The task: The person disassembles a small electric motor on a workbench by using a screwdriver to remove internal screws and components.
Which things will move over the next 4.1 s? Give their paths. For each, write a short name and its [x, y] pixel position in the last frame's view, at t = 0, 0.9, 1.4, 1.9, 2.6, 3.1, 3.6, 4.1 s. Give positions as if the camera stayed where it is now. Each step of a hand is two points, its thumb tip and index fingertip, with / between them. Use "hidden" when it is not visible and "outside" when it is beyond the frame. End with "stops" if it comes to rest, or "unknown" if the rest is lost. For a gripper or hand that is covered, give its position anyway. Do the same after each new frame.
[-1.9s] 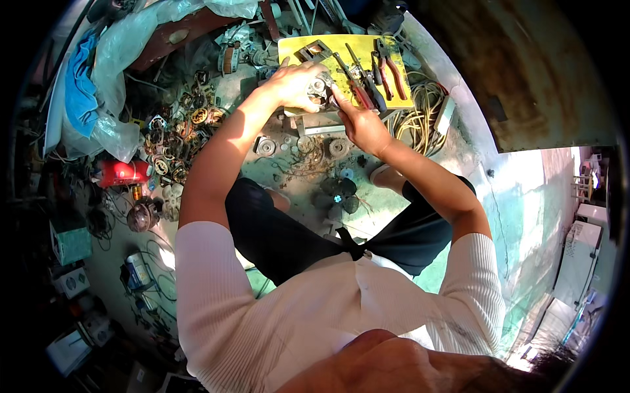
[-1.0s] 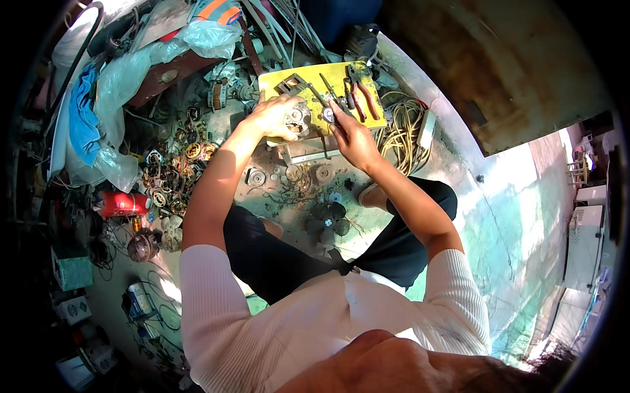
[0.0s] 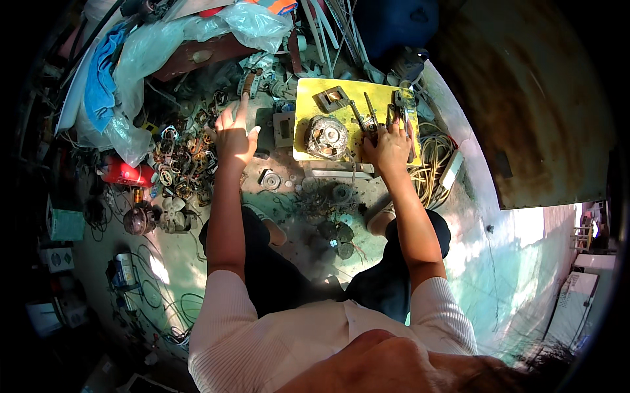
small round electric motor: [326, 138] [335, 140] [336, 140] [336, 138] [344, 136] stops
red-handled screwdriver: [362, 128] [341, 78] [332, 86] [331, 92] [322, 99] stops
left hand: [254, 116]/[245, 97] [317, 159]/[305, 114] [319, 159]/[308, 118] [320, 157]/[312, 120] [329, 155]/[320, 117] stops
right hand: [366, 139]/[381, 132] [371, 73]/[384, 69] [361, 81]/[372, 78] [359, 81]/[371, 58] [362, 83]/[381, 71] [369, 89]/[380, 69] [372, 87]/[381, 69] [365, 86]/[382, 62]

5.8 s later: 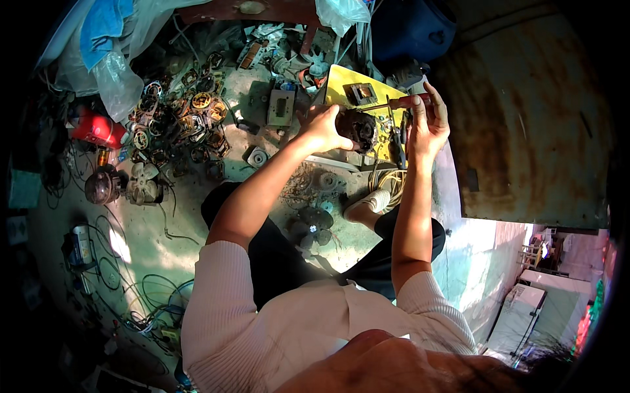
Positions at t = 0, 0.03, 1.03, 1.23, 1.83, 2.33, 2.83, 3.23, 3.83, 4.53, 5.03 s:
small round electric motor: [357, 131] [357, 131] [358, 130] [356, 130] [359, 131] [359, 131] [359, 128] [365, 136] [364, 143] [361, 142] [351, 122]
red-handled screwdriver: [392, 103] [392, 103] [392, 102] [438, 110] [415, 144] [414, 194] [397, 193] [383, 193] [378, 200] [375, 201] [395, 163]
grey metal pliers: hidden hidden hidden hidden [408, 124] [410, 125] [307, 118] [324, 118] [337, 128] [336, 129] [325, 114]
left hand: [352, 147]/[337, 107] [352, 146]/[337, 107] [351, 147]/[334, 107] [354, 148]/[335, 105] [302, 108]/[304, 89] [335, 111]/[337, 106] [309, 110]/[316, 107] [329, 117]/[332, 123] [338, 133]/[340, 120] [337, 134]/[334, 123] [328, 113]/[329, 114]
right hand: [417, 100]/[427, 85] [417, 100]/[427, 84] [411, 101]/[424, 80] [465, 105]/[472, 90] [406, 144]/[418, 152] [403, 135]/[403, 140] [347, 126]/[388, 121] [361, 135]/[380, 129] [364, 151]/[380, 136] [357, 149]/[379, 132] [341, 129]/[377, 113]

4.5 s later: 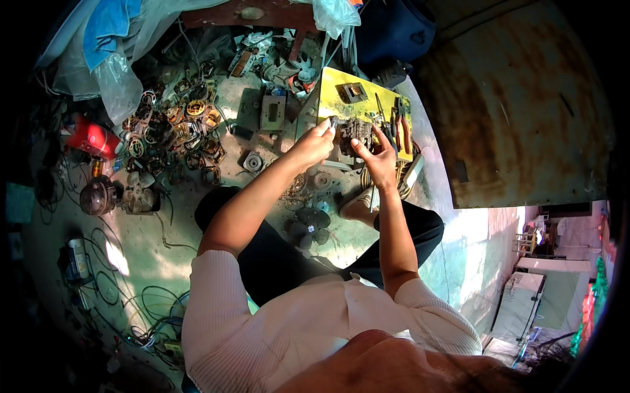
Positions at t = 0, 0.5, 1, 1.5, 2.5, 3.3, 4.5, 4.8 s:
small round electric motor: [355, 137] [345, 119] stops
red-handled screwdriver: [373, 191] [389, 152] [406, 106] [381, 99] [377, 100] stops
grey metal pliers: [332, 126] [320, 113] [313, 119] stops
left hand: [333, 130]/[329, 121] [323, 112]/[323, 114] [317, 118]/[319, 117] [318, 122]/[322, 117] [317, 123]/[315, 112] [318, 120]/[317, 112] stops
right hand: [353, 142]/[371, 127] [337, 124]/[368, 109] [433, 93]/[429, 90] [401, 87]/[401, 92] [399, 97]/[410, 88] [400, 99]/[408, 82] [394, 101]/[402, 86] [392, 100]/[402, 84]

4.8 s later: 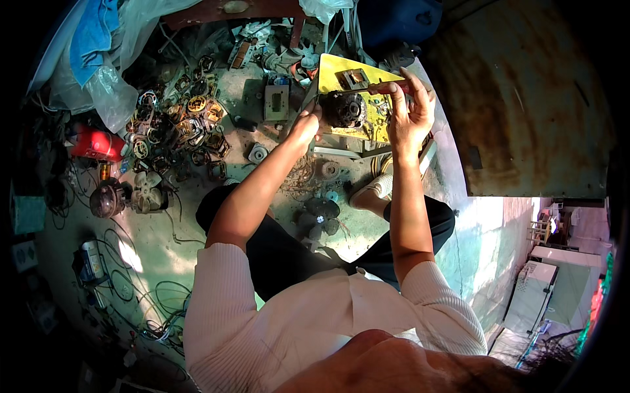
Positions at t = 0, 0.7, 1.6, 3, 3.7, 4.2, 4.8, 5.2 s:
right hand: [394, 87]/[403, 69] [397, 86]/[408, 70] [394, 87]/[408, 70] [399, 86]/[412, 70] [395, 90]/[408, 72] [398, 89]/[411, 71] [398, 88]/[410, 73] [403, 85]/[417, 71]

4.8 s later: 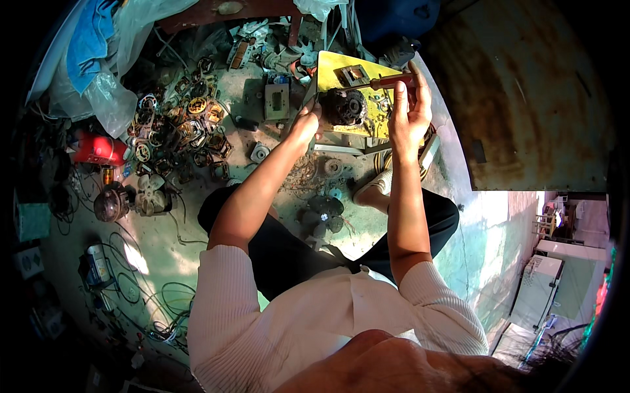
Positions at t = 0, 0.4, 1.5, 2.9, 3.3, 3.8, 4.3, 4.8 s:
right hand: [397, 83]/[408, 67] [401, 80]/[415, 65] [394, 76]/[399, 76] [375, 81]/[382, 75] [375, 90]/[375, 77] [373, 88]/[384, 79] [372, 88]/[378, 75] [375, 84]/[386, 71]

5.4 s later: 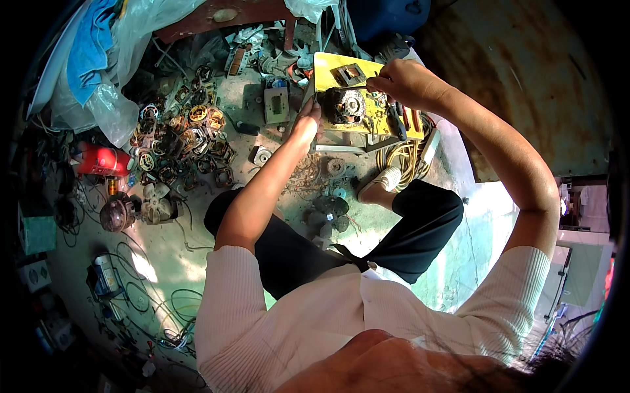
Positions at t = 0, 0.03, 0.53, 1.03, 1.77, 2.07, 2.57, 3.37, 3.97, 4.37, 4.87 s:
right hand: [370, 85]/[378, 80] [370, 85]/[376, 78] [375, 84]/[385, 82] [377, 84]/[383, 77] [376, 82]/[376, 69] [376, 84]/[380, 74] [372, 84]/[387, 76] [381, 79]/[375, 68] [383, 86]/[372, 72] [379, 83]/[368, 74] [380, 78]/[376, 70]

